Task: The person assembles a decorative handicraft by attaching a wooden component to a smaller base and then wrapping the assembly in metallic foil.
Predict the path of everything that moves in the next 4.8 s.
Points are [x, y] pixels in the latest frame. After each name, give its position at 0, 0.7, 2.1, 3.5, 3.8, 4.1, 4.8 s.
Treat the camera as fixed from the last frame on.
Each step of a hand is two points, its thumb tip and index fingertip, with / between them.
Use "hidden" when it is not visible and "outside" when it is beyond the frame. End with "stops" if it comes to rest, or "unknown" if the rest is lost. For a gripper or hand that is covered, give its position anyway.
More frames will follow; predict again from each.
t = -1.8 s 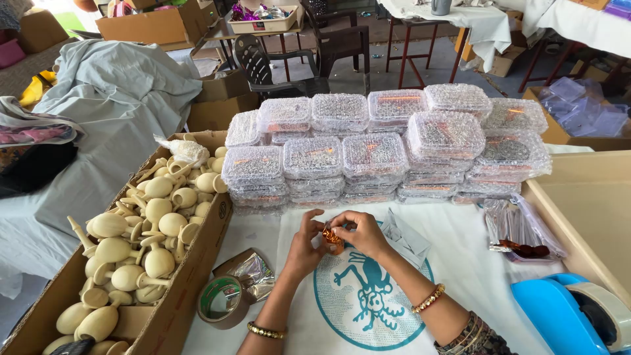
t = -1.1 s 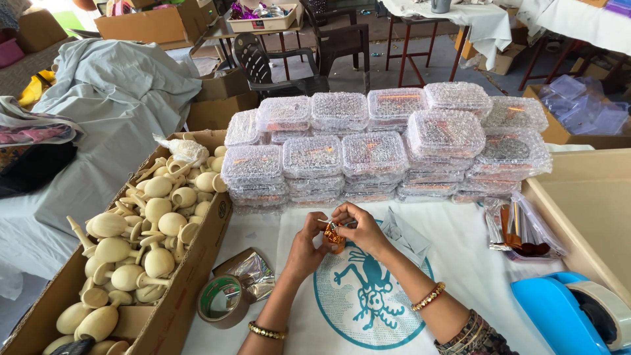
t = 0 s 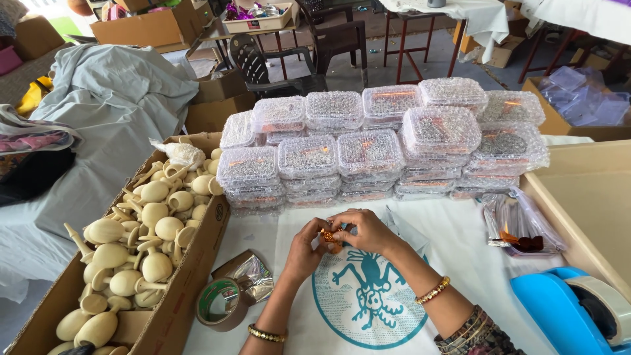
right hand: [335, 236]/[333, 230] [337, 233]/[335, 217] [334, 237]/[331, 214] [322, 238]/[318, 225] [326, 233]/[330, 230] [336, 231]/[333, 229] [330, 231]/[335, 231]

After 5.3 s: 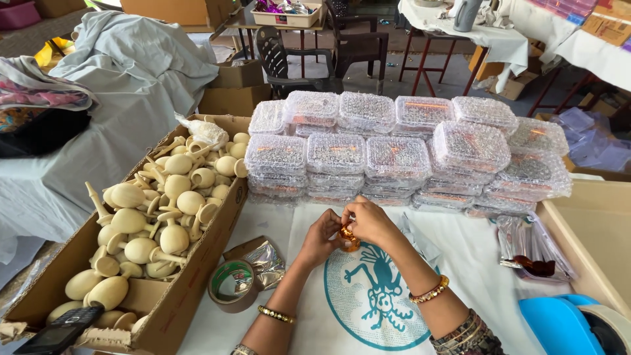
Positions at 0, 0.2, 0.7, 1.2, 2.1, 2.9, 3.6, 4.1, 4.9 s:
orange foil-wrapped wooden piece: [348, 238] [346, 237] [348, 236] [347, 237] [349, 232] [350, 232] [349, 236] [351, 236] [343, 226]
left hand: [350, 243]/[343, 225] [350, 244]/[342, 225] [348, 242]/[341, 225] [351, 243]/[343, 224] [351, 240]/[343, 223] [349, 241]/[342, 223] [350, 242]/[343, 223] [350, 242]/[344, 224] [342, 233]/[336, 215]
right hand: [352, 225]/[347, 221] [349, 226]/[347, 220] [361, 229]/[355, 223] [359, 225]/[351, 226] [350, 233]/[354, 218] [353, 217]/[348, 212] [352, 221]/[350, 221] [350, 229]/[351, 221] [364, 220]/[356, 202]

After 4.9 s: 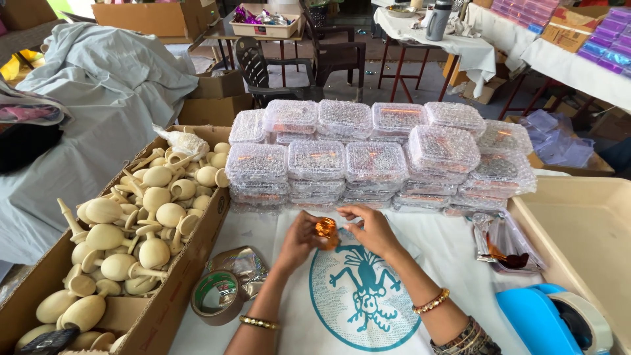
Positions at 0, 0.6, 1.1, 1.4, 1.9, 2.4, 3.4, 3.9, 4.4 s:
orange foil-wrapped wooden piece: [326, 233] [293, 219] [296, 221] [288, 225] stops
small grey cloth: [402, 242] [402, 242] [402, 242] [402, 242] hidden hidden [378, 262] [401, 230] [372, 242]
left hand: [325, 240]/[319, 222] [295, 224]/[283, 209] [291, 228]/[280, 196] [279, 223]/[274, 201] [239, 206]/[241, 205] [166, 229]/[179, 213] [168, 234]/[170, 232] [365, 245]/[365, 243] [372, 244]/[367, 239]
right hand: [346, 226]/[338, 209] [349, 236]/[341, 222] [351, 234]/[345, 224] [352, 230]/[346, 224] [360, 235]/[357, 225] [359, 237]/[356, 226] [366, 277]/[365, 240] [392, 235]/[388, 224] [373, 254]/[374, 232]

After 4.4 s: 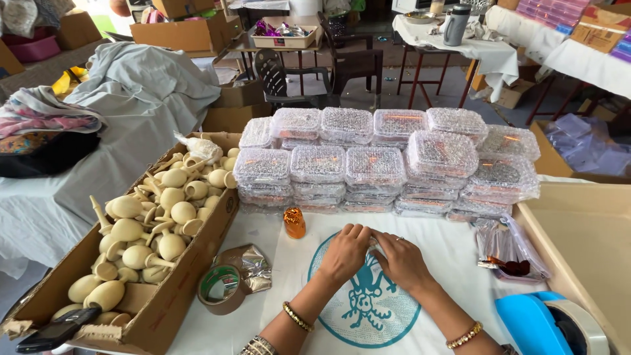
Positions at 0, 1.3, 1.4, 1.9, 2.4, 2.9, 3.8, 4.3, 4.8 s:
wooden stick with knob end: hidden [381, 253] [381, 255] [393, 240] hidden hidden [352, 229] [382, 230] [323, 213]
small grey cloth: [375, 242] [391, 248] [390, 248] [387, 234] [377, 243] [369, 239] [380, 242] [383, 244] [387, 246]
left hand: [371, 241]/[366, 237] [382, 256]/[377, 251] [381, 256]/[377, 262] [386, 253]/[380, 255] [377, 254]/[374, 231] [370, 244]/[368, 224] [343, 221]/[341, 221] [326, 212]/[327, 205] [279, 207]/[288, 204]
right hand: [373, 252]/[374, 231] [382, 257]/[383, 241] [381, 257]/[382, 240] [390, 237]/[388, 230] [376, 257]/[377, 220] [373, 257]/[374, 220] [376, 253]/[371, 227] [377, 234]/[372, 230] [320, 213]/[315, 215]

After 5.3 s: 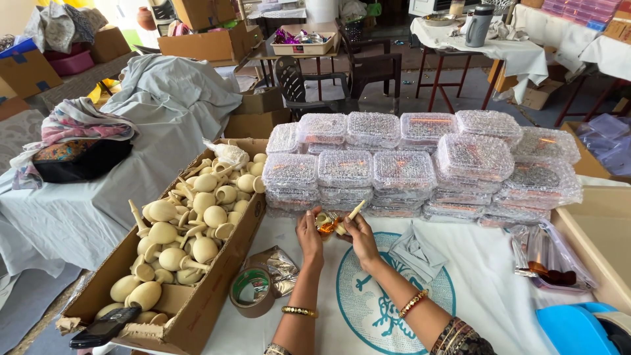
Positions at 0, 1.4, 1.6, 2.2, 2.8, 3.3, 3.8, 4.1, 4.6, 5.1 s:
wooden stick with knob end: [350, 218] hidden hidden hidden [365, 232] stops
right hand: [347, 217]/[341, 220] [340, 220]/[333, 211] [336, 217]/[329, 213] [332, 217]/[328, 214] [320, 234]/[322, 213] [325, 229]/[330, 209] [323, 232]/[327, 214] [323, 235]/[326, 216] [322, 234]/[323, 217] [321, 232]/[325, 205]

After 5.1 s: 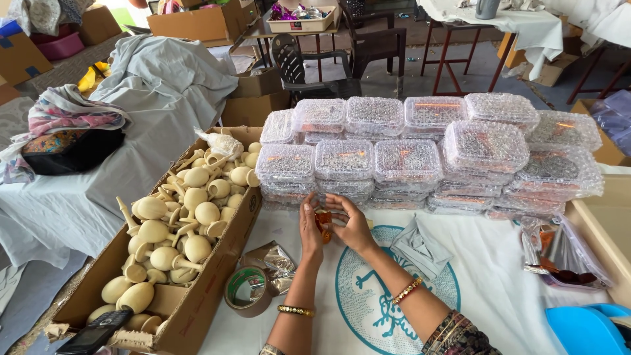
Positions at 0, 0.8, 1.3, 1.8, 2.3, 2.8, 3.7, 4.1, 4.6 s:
left hand: [305, 205]/[312, 193] [306, 205]/[313, 195] [307, 205]/[313, 195] [306, 205]/[313, 194] [303, 205]/[313, 194] [301, 203]/[317, 193] [317, 224]/[312, 192] [346, 241]/[331, 195] [344, 224]/[332, 201]
right hand: [322, 224]/[326, 196] [324, 229]/[324, 199] [328, 215]/[328, 211] [328, 227]/[331, 199] [325, 231]/[326, 205] [323, 235]/[321, 213] [330, 229]/[331, 206] stops

